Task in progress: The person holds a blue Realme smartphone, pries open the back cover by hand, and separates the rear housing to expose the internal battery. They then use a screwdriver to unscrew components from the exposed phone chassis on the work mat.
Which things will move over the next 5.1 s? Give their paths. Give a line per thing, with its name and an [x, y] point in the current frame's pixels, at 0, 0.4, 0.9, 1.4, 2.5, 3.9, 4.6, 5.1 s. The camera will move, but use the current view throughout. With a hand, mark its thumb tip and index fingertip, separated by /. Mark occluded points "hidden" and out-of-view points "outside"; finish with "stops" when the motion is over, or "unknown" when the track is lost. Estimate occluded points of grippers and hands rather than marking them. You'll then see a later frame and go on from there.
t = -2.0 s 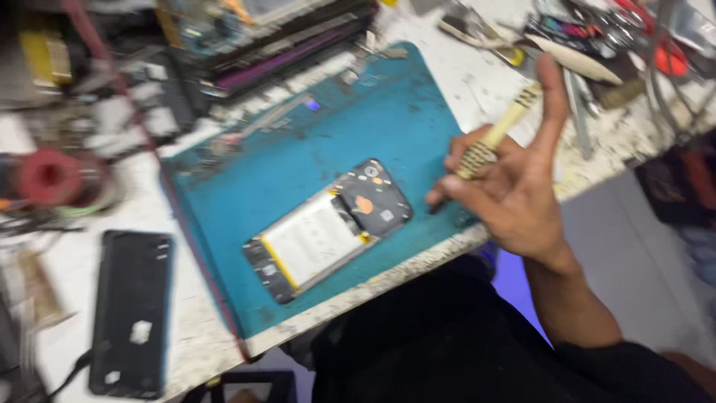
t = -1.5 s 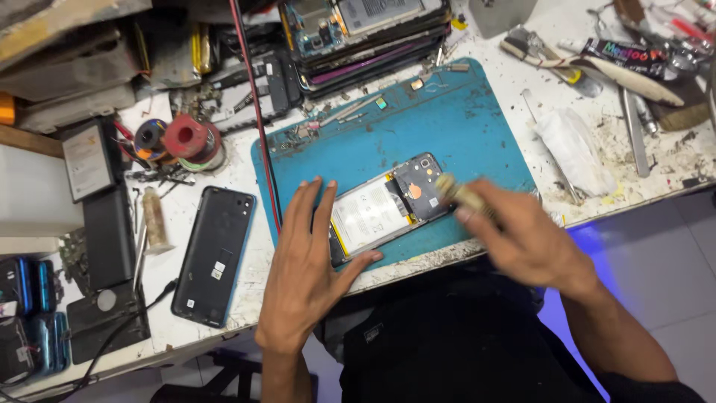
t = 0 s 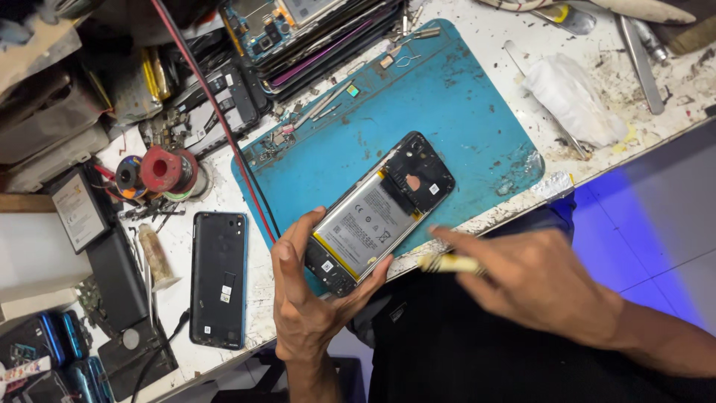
opened smartphone with exposed battery: [378, 214] [378, 219] [380, 222] [380, 223] [382, 195] [377, 203] [373, 209] [385, 194]
cream-handled precision screwdriver: [461, 264] [434, 250] [438, 263] [442, 270] [581, 124] [400, 316] [416, 364] [471, 262]
left hand: [382, 255]/[286, 249] [385, 262]/[295, 256] [387, 261]/[299, 256] [385, 261]/[296, 256] [379, 243]/[324, 180] [384, 254]/[294, 213] [396, 251]/[255, 256] [427, 237]/[262, 187]
right hand: [463, 276]/[433, 229] [438, 261]/[404, 195] [443, 280]/[408, 203] [453, 284]/[411, 203] [568, 143]/[538, 124] [403, 328]/[368, 237] [394, 372]/[362, 333] [424, 285]/[413, 272]

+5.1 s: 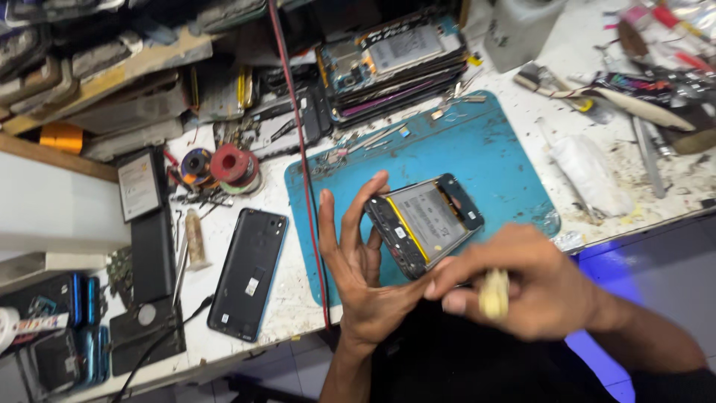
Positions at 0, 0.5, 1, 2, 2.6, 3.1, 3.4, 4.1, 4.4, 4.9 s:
opened smartphone with exposed battery: [425, 224] [431, 229] [407, 227] [415, 220] [411, 223] [408, 218] stops
cream-handled precision screwdriver: [493, 293] [422, 191] [445, 268] [549, 185] [473, 154] [463, 160] [452, 174] [452, 187] [451, 185] [447, 175]
left hand: [453, 268]/[327, 196] [456, 260]/[339, 181] [410, 272]/[329, 201] [399, 271]/[352, 195] [402, 279]/[360, 211] [473, 307]/[445, 237] [484, 314]/[453, 242] [500, 328]/[464, 235] [485, 319]/[462, 239] [420, 206]/[412, 159]
right hand: [448, 307]/[440, 293] [418, 227]/[412, 206] [443, 261]/[434, 232] [526, 203]/[522, 180] [446, 181]/[496, 104] [445, 193]/[479, 117] [451, 205]/[452, 142] [464, 195]/[455, 183] [459, 198]/[454, 175] [471, 164]/[455, 160]

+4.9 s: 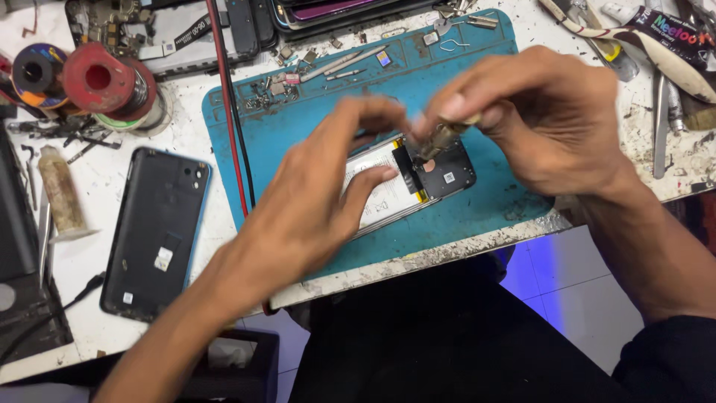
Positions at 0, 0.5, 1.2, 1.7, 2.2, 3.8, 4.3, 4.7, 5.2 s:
cream-handled precision screwdriver: [443, 134] [450, 131] [438, 131] [435, 139] [444, 115] [523, 49] [496, 53] [496, 52] [539, 64]
left hand: [401, 172]/[400, 105] [469, 172]/[440, 48] [418, 202]/[396, 141] [460, 310]/[435, 213] [438, 245]/[422, 203] [279, 189]/[270, 169] [308, 157]/[316, 133] [284, 139]/[278, 119] [439, 229]/[412, 165]
right hand: [479, 121]/[459, 114] [462, 125]/[448, 107] [452, 124]/[434, 104] [440, 153]/[437, 115] [445, 140]/[457, 60] [525, 43]/[523, 32] [507, 95]/[530, 38] [508, 91]/[532, 34] [510, 97]/[598, 8]

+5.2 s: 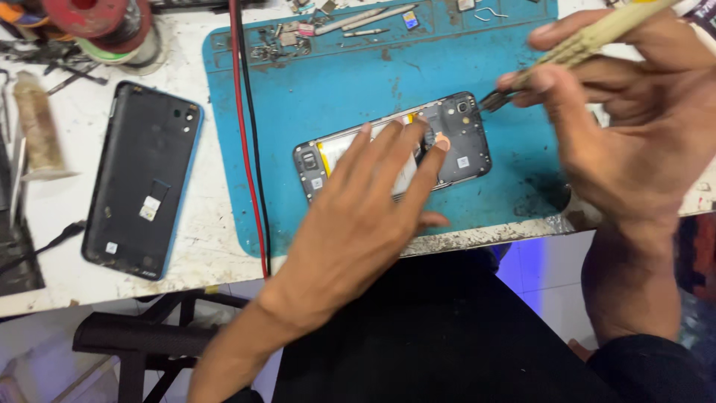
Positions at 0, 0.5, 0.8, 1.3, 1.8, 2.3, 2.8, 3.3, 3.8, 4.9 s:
cream-handled precision screwdriver: [582, 45] [489, 51] [467, 94] [473, 66] [446, 74] [445, 60] [445, 52] [443, 56] [449, 49] [540, 13]
left hand: [442, 216]/[422, 143] [461, 262]/[430, 156] [483, 277]/[440, 156] [481, 271]/[443, 172] [444, 274]/[418, 185] [410, 261]/[363, 184] [463, 271]/[434, 171] [451, 256]/[421, 153] [438, 237]/[419, 155] [287, 95]/[289, 76]
right hand: [539, 80]/outside [479, 83]/outside [465, 131]/[487, 40] [513, 41]/[497, 3] [505, 56]/[476, 52] [480, 61]/[465, 35] [472, 48]/[461, 12] [460, 62]/[458, 10] [449, 72]/outside [496, 55]/outside

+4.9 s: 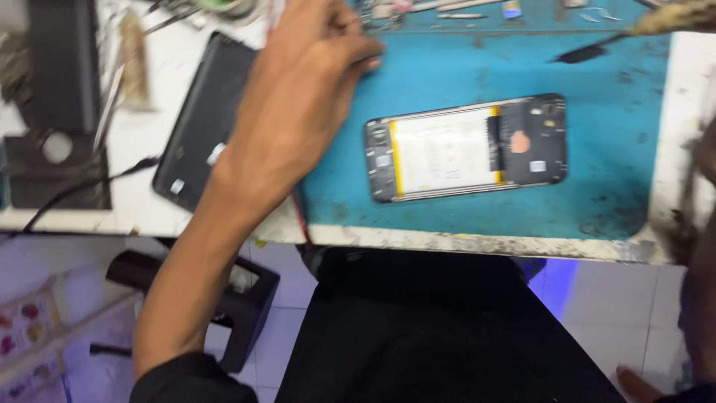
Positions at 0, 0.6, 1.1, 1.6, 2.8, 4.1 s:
cream-handled precision screwdriver: [666, 20] [688, 47] [619, 137] [591, 166] [589, 185] [564, 180]
left hand: [367, 70]/[374, 51] [376, 76]/[380, 46] [475, 213]/[496, 117] [482, 200]/[498, 130] [477, 194]/[503, 131] [493, 202]/[498, 165]
right hand: [597, 62]/outside [645, 84]/outside [574, 168]/[711, 82] [566, 200]/[624, 139] [584, 208]/[620, 193] [557, 206]/[596, 167]

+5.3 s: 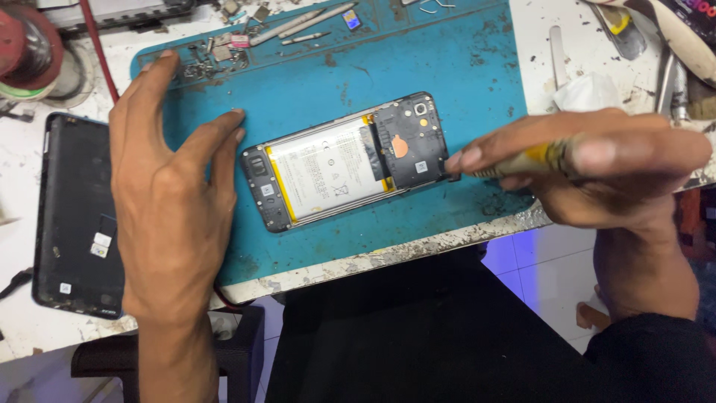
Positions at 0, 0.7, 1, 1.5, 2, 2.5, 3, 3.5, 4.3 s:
cream-handled precision screwdriver: [526, 162] [527, 163] [512, 166] [520, 173] [513, 170] [518, 173] [512, 165] [560, 120] [499, 145]
left hand: [237, 142]/[233, 119] [220, 132]/[214, 101] [396, 220]/[392, 185] [423, 216]/[420, 189] [431, 191]/[420, 177] [439, 190]/[423, 170] [439, 190]/[424, 167] [432, 193]/[427, 171] [439, 207]/[437, 186]
right hand: [520, 166]/[548, 135] [558, 169]/[544, 182] [553, 166]/[555, 169] [549, 178]/[548, 164] [550, 156]/[537, 157] [554, 176]/[564, 158] [506, 195]/[530, 158] [522, 145]/[632, 49] [497, 174]/[522, 133]

